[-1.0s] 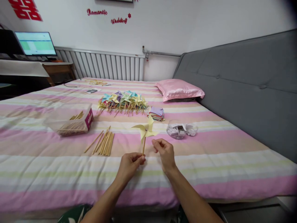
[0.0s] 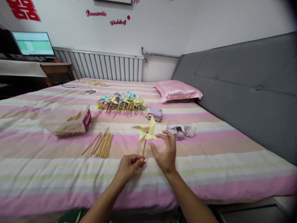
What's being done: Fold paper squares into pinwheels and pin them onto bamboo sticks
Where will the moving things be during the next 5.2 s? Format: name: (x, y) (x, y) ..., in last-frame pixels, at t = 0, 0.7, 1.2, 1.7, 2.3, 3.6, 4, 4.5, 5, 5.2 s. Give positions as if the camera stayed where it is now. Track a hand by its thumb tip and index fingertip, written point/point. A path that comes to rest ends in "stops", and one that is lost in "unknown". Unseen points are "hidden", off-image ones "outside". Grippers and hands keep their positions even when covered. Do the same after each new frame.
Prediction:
pale yellow paper pinwheel on a bamboo stick: (147, 133) (152, 136) (153, 137) (154, 138) (153, 137) (147, 132) (147, 132) (151, 136) (148, 131) (152, 134)
right hand: (153, 142)/(156, 136) (152, 142)/(154, 141) (149, 143)/(154, 142) (151, 143)/(153, 140) (150, 142)/(152, 140) (155, 140)/(159, 137) (156, 139)/(156, 145) (162, 136)/(161, 140) (156, 139)/(158, 137) (157, 138)/(157, 138)

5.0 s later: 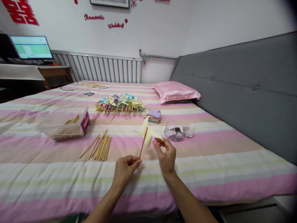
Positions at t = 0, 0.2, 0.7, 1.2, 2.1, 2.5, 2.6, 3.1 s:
pale yellow paper pinwheel on a bamboo stick: (146, 133) (151, 136) (152, 136) (154, 136) (156, 143) (153, 138) (153, 137) (140, 131)
left hand: (143, 160)/(141, 161) (144, 161)/(142, 163) (144, 162)/(142, 164) (144, 163)/(143, 164) (135, 158)/(135, 158) (138, 159)/(138, 160) (138, 159)/(138, 160) (139, 157)/(141, 158)
right hand: (155, 141)/(156, 139) (155, 140)/(156, 140) (158, 139)/(159, 141) (159, 139)/(161, 142) (162, 136)/(162, 138) (162, 137)/(161, 135) (161, 137)/(161, 135) (167, 135)/(161, 137)

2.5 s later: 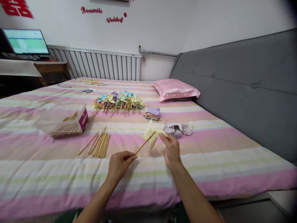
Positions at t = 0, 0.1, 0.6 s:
pale yellow paper pinwheel on a bamboo stick: (152, 135) (151, 134) (138, 128)

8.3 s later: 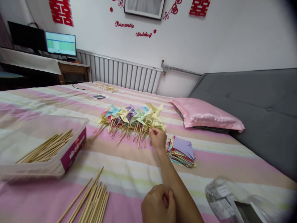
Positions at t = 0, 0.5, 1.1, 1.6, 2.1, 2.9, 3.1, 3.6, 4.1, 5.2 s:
left hand: (167, 192)/(169, 205) (174, 197)/(175, 208) (176, 199)/(177, 211) (176, 201)/(178, 212) (177, 201)/(178, 212) (173, 187)/(172, 198) (173, 187)/(169, 197) stops
right hand: (151, 130)/(149, 129) (149, 131)/(148, 128) (148, 133)/(149, 130) (149, 134)/(149, 131) (149, 134)/(149, 131) (155, 134)/(155, 132) (178, 141)/(176, 137) (183, 148)/(183, 141) (184, 149)/(184, 143) (183, 149)/(185, 143)

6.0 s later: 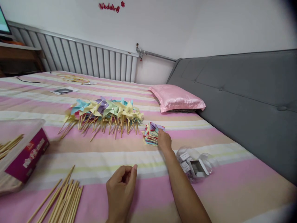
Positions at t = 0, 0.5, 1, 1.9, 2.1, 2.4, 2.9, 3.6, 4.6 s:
small stack of colored paper squares: (156, 129) (159, 117) (120, 156) stops
purple paper square with diagonal cuts: (157, 126) (160, 114) (122, 154) stops
left hand: (136, 168)/(134, 178) (133, 169)/(132, 179) (127, 173)/(128, 180) (151, 192)/(148, 199) (150, 190)/(148, 198) (149, 188)/(147, 197) stops
right hand: (160, 132)/(157, 131) (166, 126)/(166, 119) (126, 166)/(121, 160) (126, 166)/(124, 155) (126, 165)/(125, 155) (127, 164)/(125, 155) (129, 165)/(124, 154) (126, 164)/(125, 153) (123, 171)/(124, 157)

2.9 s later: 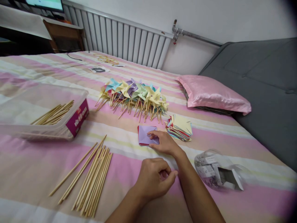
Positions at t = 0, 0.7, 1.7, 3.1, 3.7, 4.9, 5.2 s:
left hand: (174, 172)/(170, 179) (173, 172)/(171, 179) (174, 172)/(170, 178) (174, 172)/(171, 179) (173, 170)/(170, 178) (142, 137)/(147, 136) (144, 141)/(147, 143)
right hand: (151, 146)/(147, 135) (148, 144)/(148, 135) (145, 150)/(146, 138) (150, 149)/(148, 138) (155, 134)/(151, 135) (161, 132)/(159, 137) (164, 131)/(159, 132)

